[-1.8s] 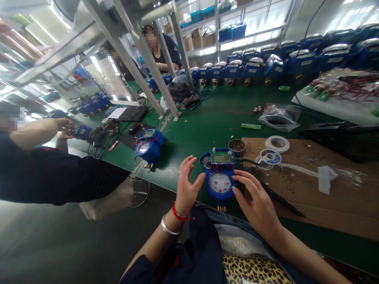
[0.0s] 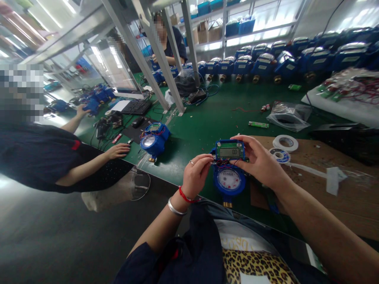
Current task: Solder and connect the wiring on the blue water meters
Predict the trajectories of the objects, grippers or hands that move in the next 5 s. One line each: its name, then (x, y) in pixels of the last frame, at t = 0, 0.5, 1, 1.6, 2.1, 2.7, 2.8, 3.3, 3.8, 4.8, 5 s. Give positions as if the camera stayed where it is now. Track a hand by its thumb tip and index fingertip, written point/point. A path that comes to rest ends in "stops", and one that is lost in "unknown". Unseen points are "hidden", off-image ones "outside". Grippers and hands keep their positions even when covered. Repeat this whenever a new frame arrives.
LCD circuit board module in blue holder: (230, 151) (229, 144) (228, 145) (227, 143) (227, 144) (226, 144) (225, 144) (226, 144) (230, 145) (231, 149) (231, 150)
left hand: (210, 164)/(215, 161) (214, 157)/(215, 153) (211, 152)/(211, 151) (210, 147)/(212, 147) (209, 150)/(211, 147) (209, 153)/(209, 148) (209, 154)/(209, 148) (209, 152)/(209, 152) (209, 153)/(209, 152) (216, 158)/(218, 152) (215, 156)/(217, 152)
right hand: (232, 162)/(233, 140) (230, 153)/(235, 134) (230, 151)/(236, 135) (230, 148)/(236, 137) (229, 148)/(236, 138) (228, 148)/(235, 138) (228, 147)/(235, 138) (229, 147)/(235, 139) (230, 153)/(237, 137) (232, 159)/(240, 140) (233, 158)/(240, 141)

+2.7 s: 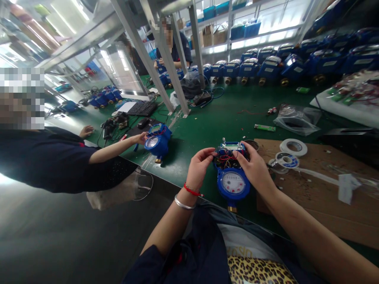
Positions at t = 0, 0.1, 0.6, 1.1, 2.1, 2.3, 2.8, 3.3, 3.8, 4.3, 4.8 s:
LCD circuit board module in blue holder: (232, 147) (231, 147) (232, 147) (236, 148) (238, 153) (237, 154) (236, 153) (237, 153) stops
left hand: (214, 156)/(214, 150) (215, 156)/(215, 150) (215, 155)/(215, 155) (214, 156)/(214, 155) (221, 161)/(223, 155) (221, 159)/(222, 155) (222, 161)/(221, 155) (219, 162)/(222, 160) (217, 161)/(220, 160) (217, 161)/(219, 160) (215, 160)/(219, 156)
right hand: (234, 151)/(241, 141) (234, 150)/(241, 141) (235, 151)/(241, 142) (236, 156)/(244, 140) (239, 163)/(247, 144) (239, 162)/(246, 144) (238, 162)/(245, 144) (239, 162)/(246, 145) stops

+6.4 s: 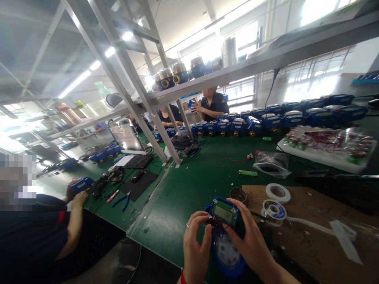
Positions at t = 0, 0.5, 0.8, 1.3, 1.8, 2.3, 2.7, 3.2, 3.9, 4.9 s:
LCD circuit board module in blue holder: (224, 212) (224, 214) (225, 212) (224, 210) (225, 206) (220, 204) (218, 201) (219, 200) (217, 204) (226, 212)
left hand: (207, 225)/(210, 221) (207, 228)/(208, 218) (208, 230)/(203, 217) (207, 229)/(207, 217) (207, 225)/(208, 218) (204, 216)/(207, 215) (202, 211)/(206, 214) (203, 212)/(207, 213) (210, 218)/(210, 203) (218, 224)/(209, 198)
right hand: (228, 222)/(230, 203) (228, 223)/(230, 202) (226, 225)/(230, 202) (226, 223)/(231, 197) (227, 220)/(231, 198) (223, 215)/(227, 192) (223, 206)/(222, 194) (223, 208)/(224, 193) (222, 214)/(224, 196) (230, 224)/(228, 197)

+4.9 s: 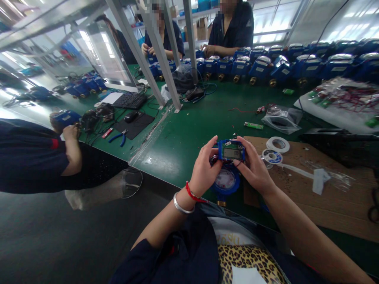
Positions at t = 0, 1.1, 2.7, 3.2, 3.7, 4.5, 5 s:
blue water meter: (225, 177) (226, 174) (223, 173) (222, 173) (222, 172) (216, 172) (217, 175)
LCD circuit board module in blue holder: (232, 151) (244, 154) hidden (222, 145) (224, 145) (224, 145) (203, 154)
left hand: (221, 160)/(217, 138) (224, 165)/(221, 144) (218, 175)/(218, 160) (212, 167)/(214, 158) (202, 152)/(203, 146) (188, 170)/(184, 162) (198, 164)/(204, 146)
right hand: (234, 161)/(238, 138) (237, 169)/(253, 148) unknown

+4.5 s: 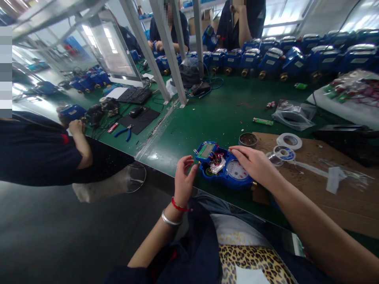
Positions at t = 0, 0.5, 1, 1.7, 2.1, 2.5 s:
blue water meter: (226, 168) (227, 171) (226, 170) (218, 162) (215, 162) (218, 166)
LCD circuit board module in blue holder: (205, 150) (211, 149) (215, 148) (205, 142) (198, 144) (195, 155)
left hand: (197, 165)/(192, 157) (209, 159)/(214, 140) (218, 154)/(218, 143) (210, 139)/(203, 146) (204, 143)/(197, 151) (202, 160)/(197, 166)
right hand: (234, 151)/(228, 149) (233, 155)/(227, 155) (236, 154)/(232, 146) (232, 157)/(230, 150) (228, 146)/(223, 147) (222, 145)/(215, 146)

